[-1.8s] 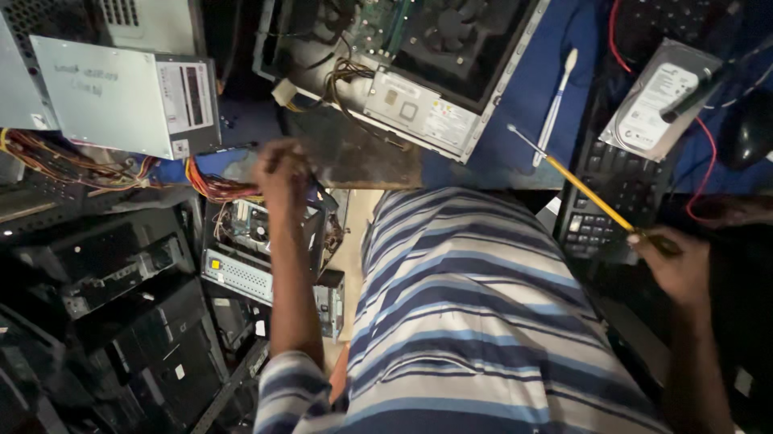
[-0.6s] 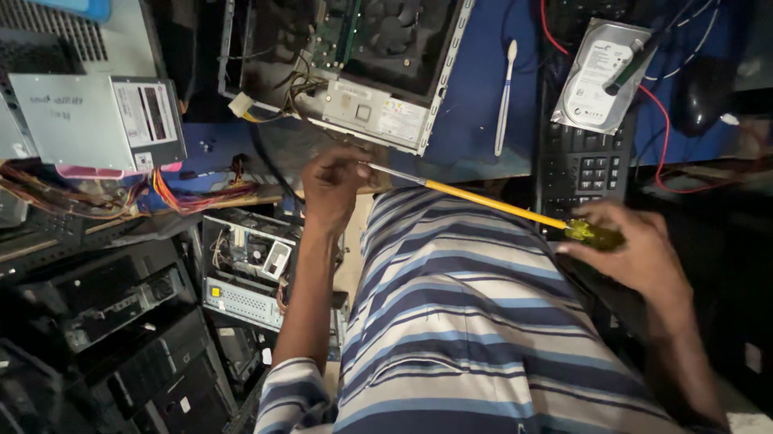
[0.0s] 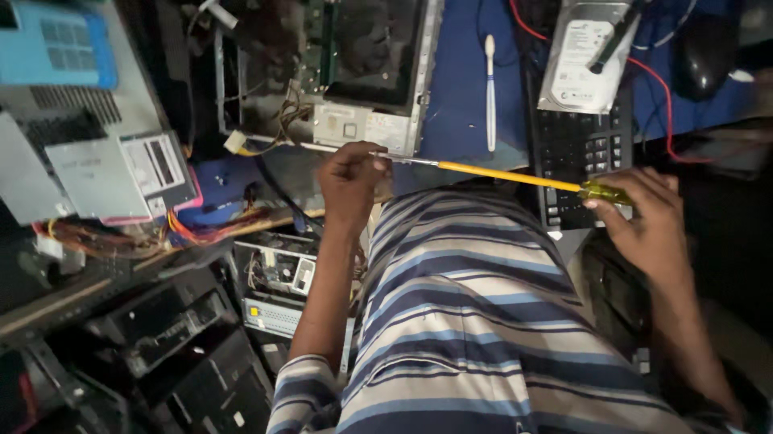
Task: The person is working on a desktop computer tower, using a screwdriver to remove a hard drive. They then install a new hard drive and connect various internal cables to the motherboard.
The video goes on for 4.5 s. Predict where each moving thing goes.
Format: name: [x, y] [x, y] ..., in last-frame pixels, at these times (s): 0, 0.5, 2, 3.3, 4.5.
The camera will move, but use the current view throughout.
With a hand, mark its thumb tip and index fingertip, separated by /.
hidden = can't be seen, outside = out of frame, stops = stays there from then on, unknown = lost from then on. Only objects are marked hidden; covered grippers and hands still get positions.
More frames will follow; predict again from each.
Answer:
long yellow screwdriver: [513, 177] [547, 147] [534, 143] [546, 140] [541, 144]
left hand: [382, 161]/[381, 152] [407, 128]/[338, 77] [384, 109]/[319, 82] [393, 116]/[334, 92] [389, 122]/[330, 99]
right hand: [589, 201]/[595, 185] [618, 178]/[629, 168] [594, 169]/[612, 144] [627, 157]/[649, 145] [620, 161]/[630, 148]

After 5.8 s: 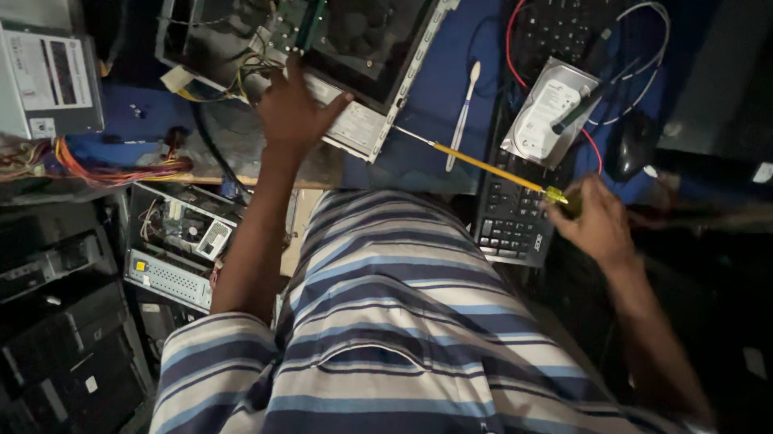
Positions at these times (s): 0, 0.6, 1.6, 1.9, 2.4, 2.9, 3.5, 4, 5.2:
long yellow screwdriver: [489, 168] [489, 164] [551, 130] [623, 112] [626, 85] [633, 69] [648, 78] stops
open desktop computer tower: [302, 42] [302, 42] [302, 42] [302, 42] outside outside outside [343, 0] [343, 0]
silver hard drive: [551, 112] [551, 112] [551, 112] [551, 112] [551, 112] [551, 112] [561, 89] [581, 110] outside
left hand: [351, 99]/[289, 52] [350, 99]/[289, 52] [348, 93]/[292, 46] [350, 93]/[296, 48] [345, 86]/[289, 38] [352, 117]/[331, 69] [340, 110]/[334, 70] [347, 92]/[335, 46] outside
right hand: [548, 205]/[574, 193] [555, 197]/[571, 196] [555, 204]/[548, 204] [598, 179]/[609, 166] [577, 163]/[595, 146] [577, 141]/[601, 131] [495, 106]/[577, 98] [634, 139]/[569, 106] outside

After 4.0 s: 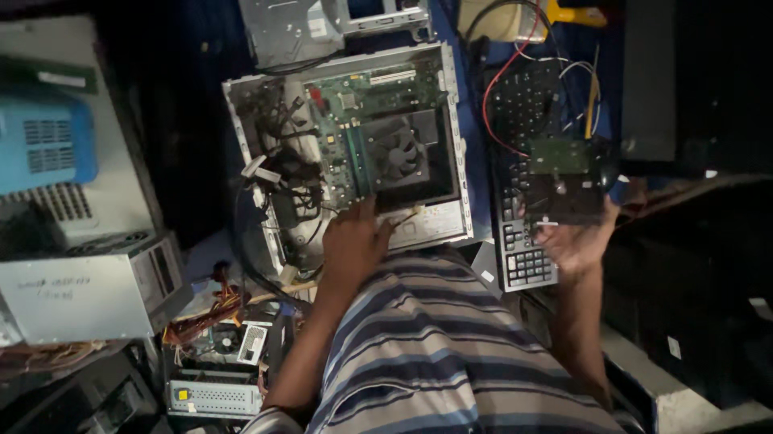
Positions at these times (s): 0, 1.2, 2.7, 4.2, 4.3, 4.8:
silver hard drive: [565, 181] outside hidden hidden hidden hidden
power cable with small white four-pin plug: [417, 210] [417, 210] [417, 210] [394, 280] stops
left hand: [390, 225]/[372, 196] outside [287, 168]/[271, 148] [378, 298]/[376, 284] [379, 298]/[374, 281] [377, 291]/[374, 281]
right hand: [614, 198]/[556, 184] outside [467, 128]/[468, 115] [393, 292]/[392, 279] [396, 292]/[391, 279] [395, 288]/[392, 273]

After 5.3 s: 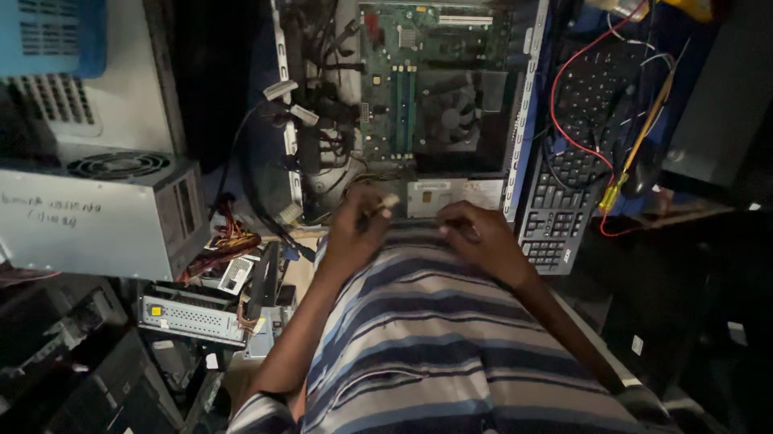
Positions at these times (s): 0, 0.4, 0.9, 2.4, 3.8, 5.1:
power cable with small white four-pin plug: [389, 203] [384, 160] hidden hidden hidden hidden
left hand: [386, 213]/[382, 200] [393, 155]/[388, 155] [439, 110]/[412, 117] [431, 114]/[413, 116] [422, 120]/[402, 121] [433, 116]/[408, 93]
right hand: [442, 232]/[441, 217] [503, 176]/[508, 170] [481, 136]/[495, 127] [477, 134]/[494, 131] [486, 127]/[489, 125] [478, 131]/[485, 132]

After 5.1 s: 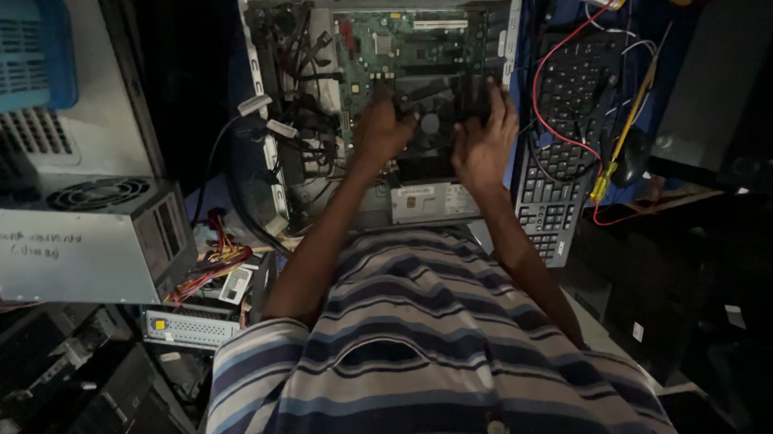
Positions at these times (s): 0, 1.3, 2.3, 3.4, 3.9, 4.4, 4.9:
black plastic fan shroud: [441, 123] [441, 126] [444, 125] [425, 35] hidden hidden hidden
power cable with small white four-pin plug: hidden hidden hidden hidden [412, 157] [459, 155] [447, 147]
left hand: [416, 115]/[390, 93] [412, 148]/[383, 142] [427, 111]/[434, 85] [319, 66]/[319, 53] [391, 141]/[416, 88] [452, 164]/[456, 144] [440, 164]/[438, 162]
right hand: [460, 127]/[468, 128] [459, 129]/[464, 127] [455, 133]/[463, 129] [462, 20]/outside [428, 166]/[437, 142] [462, 162]/[467, 147] [525, 163]/[533, 151]

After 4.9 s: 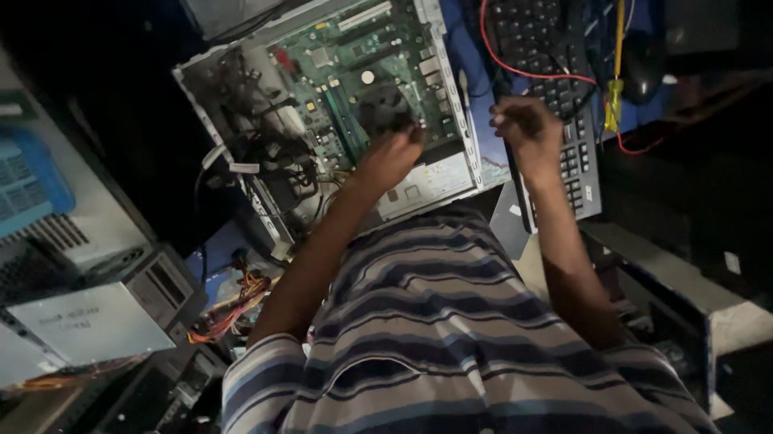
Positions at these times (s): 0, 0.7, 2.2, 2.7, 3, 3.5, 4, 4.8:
power cable with small white four-pin plug: [418, 130] [405, 131] [385, 119] [384, 112] [395, 112] [396, 103] hidden hidden
left hand: [416, 149]/[415, 147] [404, 145]/[404, 144] [375, 129]/[379, 128] [378, 125]/[381, 121] [390, 120]/[390, 121] [395, 107]/[396, 96] [362, 193]/[357, 163] [298, 239]/[281, 245]
right hand: [498, 123]/[500, 108] [512, 140]/[516, 130] [518, 178]/[522, 168] [511, 182]/[514, 171] [510, 185]/[515, 172] [503, 184]/[509, 173] [460, 152]/[458, 134] [350, 174]/[340, 160]

